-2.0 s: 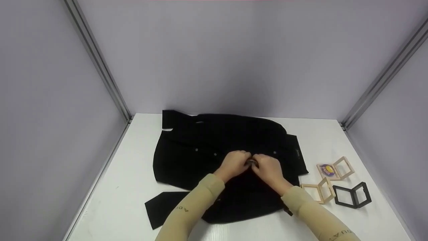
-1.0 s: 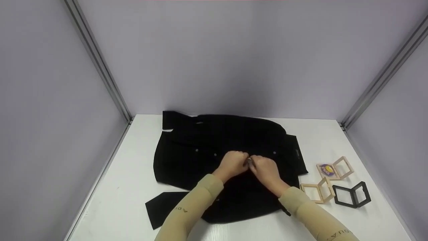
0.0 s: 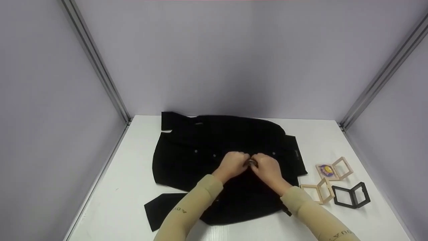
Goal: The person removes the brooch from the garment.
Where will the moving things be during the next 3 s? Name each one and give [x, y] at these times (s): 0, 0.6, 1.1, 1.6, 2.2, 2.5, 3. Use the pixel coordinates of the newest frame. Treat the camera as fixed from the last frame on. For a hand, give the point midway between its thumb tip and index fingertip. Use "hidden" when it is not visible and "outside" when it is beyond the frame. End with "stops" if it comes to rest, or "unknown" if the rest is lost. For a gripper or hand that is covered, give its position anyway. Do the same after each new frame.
round orange-red brooch: [252, 162] [252, 162] [253, 163] [255, 161] [264, 159] [271, 157] [287, 156]
left hand: [246, 162] [244, 163] [242, 164] [238, 165] [235, 162] [238, 160] [245, 162]
right hand: [251, 163] [250, 163] [253, 163] [256, 161] [265, 160] [272, 158] [289, 157]

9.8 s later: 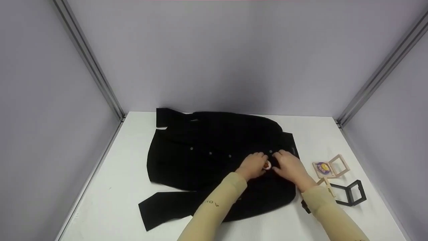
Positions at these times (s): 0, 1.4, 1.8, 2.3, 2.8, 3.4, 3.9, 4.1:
right hand: [273, 162] [266, 166] [265, 166] [267, 167] [269, 166] stops

